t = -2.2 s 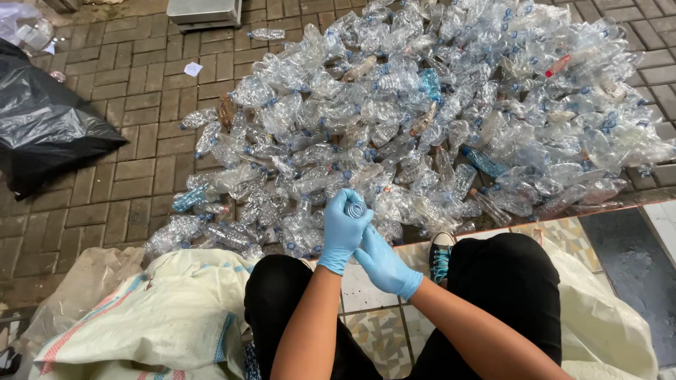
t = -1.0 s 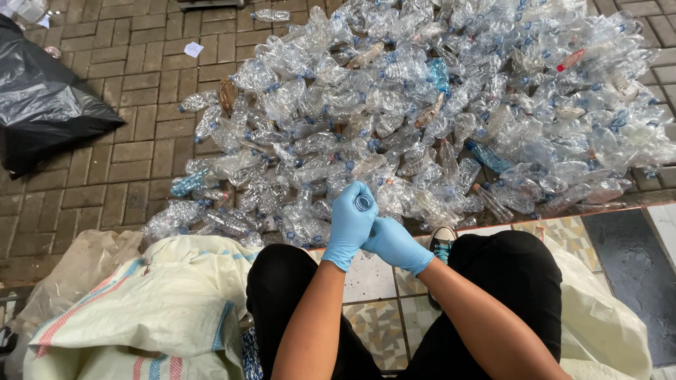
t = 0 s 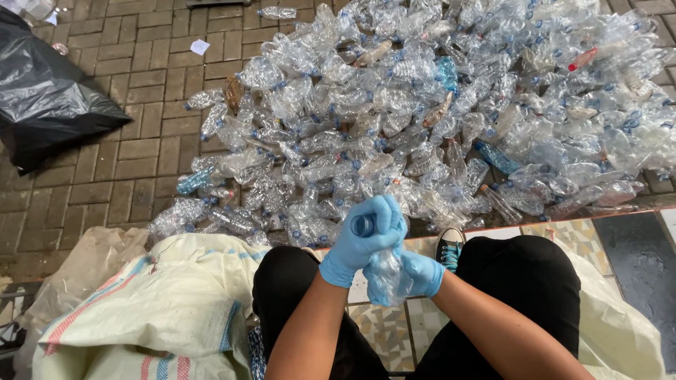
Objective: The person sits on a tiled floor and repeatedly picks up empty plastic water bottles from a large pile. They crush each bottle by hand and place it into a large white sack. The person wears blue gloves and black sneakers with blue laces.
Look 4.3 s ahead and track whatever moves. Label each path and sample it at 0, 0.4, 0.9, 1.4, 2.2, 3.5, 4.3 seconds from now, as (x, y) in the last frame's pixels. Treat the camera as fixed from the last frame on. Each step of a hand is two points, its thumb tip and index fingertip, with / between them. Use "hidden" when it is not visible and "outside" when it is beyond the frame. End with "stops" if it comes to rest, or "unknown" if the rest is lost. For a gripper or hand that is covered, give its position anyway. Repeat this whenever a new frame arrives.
clear plastic bottle with blue neck ring: (382, 264) (380, 262) (375, 235) (369, 214) outside hidden hidden
pale woven sack with thin red stripe: (617, 327) (617, 327) (617, 327) (617, 327) (617, 327) (577, 334) (627, 349)
left hand: (408, 235)/(387, 230) (409, 237)/(394, 234) (387, 217)/(386, 211) (368, 208)/(367, 208) (401, 234)/(394, 211) (377, 253)/(369, 231) (377, 212)/(358, 186)
right hand: (409, 268)/(372, 269) (393, 300)/(370, 301) (355, 257)/(368, 259) (365, 242)/(368, 240) (665, 310)/(632, 318) (649, 314)/(642, 328) (590, 205)/(592, 201)

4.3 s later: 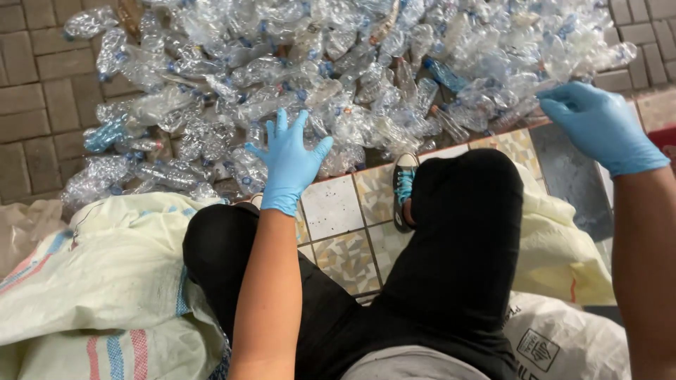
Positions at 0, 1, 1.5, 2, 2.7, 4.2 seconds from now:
clear plastic bottle with red neck ring: hidden (314, 157) (312, 104) (331, 156) (322, 180) (341, 192)
left hand: (331, 139)/(307, 112) (279, 122)/(250, 98) (298, 97)/(253, 75) (299, 114)/(301, 117) (315, 132)/(314, 131) (327, 157)/(323, 153)
right hand: (545, 105)/(545, 101) (323, 169)/(330, 168) (320, 123)/(328, 117) (344, 179)/(357, 177) (339, 212)/(326, 196) (346, 221)/(337, 172)

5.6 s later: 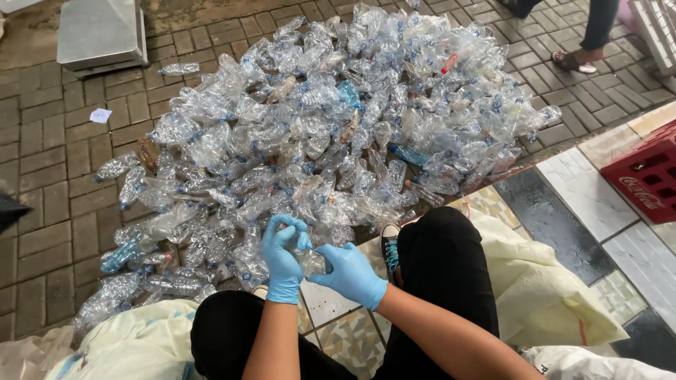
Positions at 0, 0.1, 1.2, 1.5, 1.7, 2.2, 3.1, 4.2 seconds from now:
clear plastic bottle with red neck ring: (309, 256) (313, 256) (315, 289) (322, 289) (317, 270) (322, 239) (316, 270) (313, 260)
left hand: (294, 225)/(292, 222) (301, 224)/(297, 222) (303, 275)/(309, 269) (331, 267)/(334, 261) (323, 233)/(322, 237) (326, 229)/(326, 229) (319, 243)/(337, 236) (315, 235)/(323, 241)
right hand: (312, 279)/(315, 253) (316, 268)/(324, 253) (333, 291)/(307, 269) (335, 303)/(313, 298) (319, 288)/(308, 275) (314, 283)/(322, 274) (326, 288)/(311, 294) (320, 267)/(330, 270)

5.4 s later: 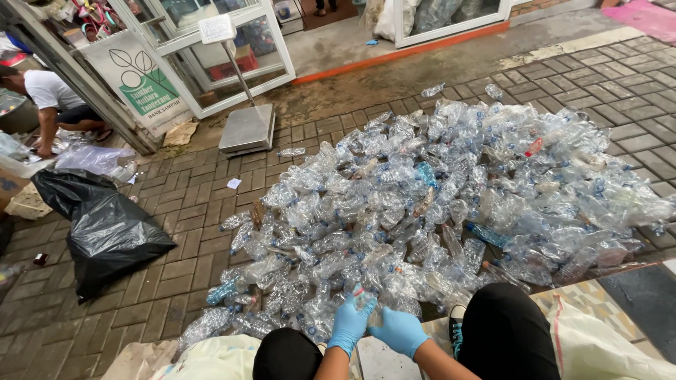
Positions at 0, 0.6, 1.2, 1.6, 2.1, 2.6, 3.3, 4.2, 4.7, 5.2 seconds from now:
clear plastic bottle with red neck ring: (371, 308) outside hidden hidden hidden hidden hidden hidden hidden hidden
clear plastic bottle with dark neck ring: hidden hidden hidden hidden hidden hidden (381, 266) (378, 295) (365, 278) (357, 266)
pale woven sack with thin red stripe: (602, 346) (602, 346) outside outside (628, 362) stops
left hand: (375, 298)/(363, 289) (388, 302)/(377, 275) (386, 321)/(372, 288) (388, 327)/(372, 296) (389, 314)/(373, 285) (413, 336)/(409, 322) outside (390, 289)/(341, 257) (361, 264)/(369, 237) (356, 247)/(351, 249)
right hand: (366, 328)/(385, 324) (656, 356)/(648, 354) outside outside outside (445, 212)/(444, 206) (386, 276)/(383, 277) (382, 293)/(376, 287) (379, 298)/(368, 282) (353, 284)/(366, 268)

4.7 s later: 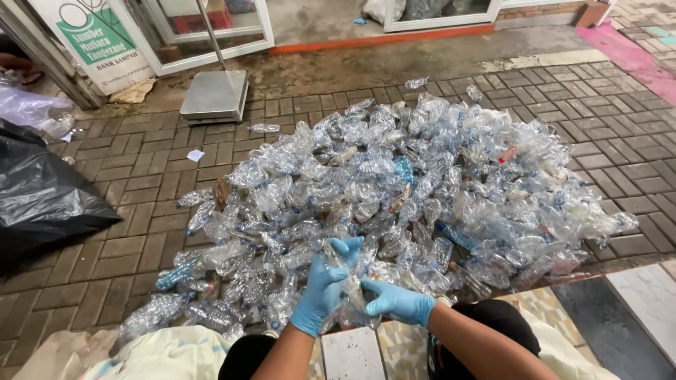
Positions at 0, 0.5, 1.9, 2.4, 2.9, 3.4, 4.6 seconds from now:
clear plastic bottle with dark neck ring: (349, 285) (336, 265) (332, 282) (328, 274) (315, 284) (329, 293) (334, 264)
left hand: (349, 272)/(358, 241) (336, 245)/(330, 247) (339, 247)/(331, 254) (329, 246)/(326, 253) (311, 249)/(309, 255) (327, 255)/(329, 260) (339, 243)/(334, 254)
right hand: (362, 308)/(347, 285) (330, 285)/(345, 269) (326, 296)/(322, 289) (324, 286)/(341, 287) (331, 287)/(323, 291) (346, 304)/(314, 308) (336, 276)/(335, 266)

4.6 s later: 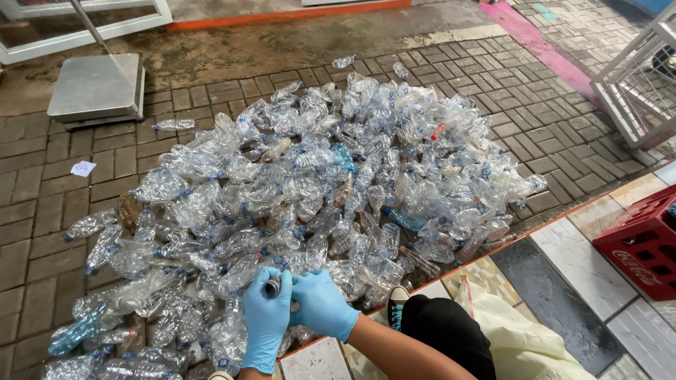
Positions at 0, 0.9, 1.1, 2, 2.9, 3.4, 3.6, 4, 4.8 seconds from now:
clear plastic bottle with dark neck ring: (285, 298) (290, 317) (296, 331) (277, 316) (315, 290) (317, 268) (312, 271) (320, 281) (330, 278)
left hand: (287, 273)/(283, 288) (300, 305)/(294, 312) (315, 322)/(305, 328) (270, 274)/(284, 276) (309, 285)/(317, 270) (333, 320)/(288, 258) (301, 287)/(300, 276) (321, 308)/(321, 296) (323, 301)/(331, 291)
right hand: (289, 310)/(286, 298) (296, 330)/(301, 326) (305, 345)/(307, 338) (285, 332)/(307, 314) (320, 266)/(308, 249) (321, 249)/(320, 241) (324, 271)/(315, 259) (313, 294)/(314, 280) (327, 268)/(326, 268)

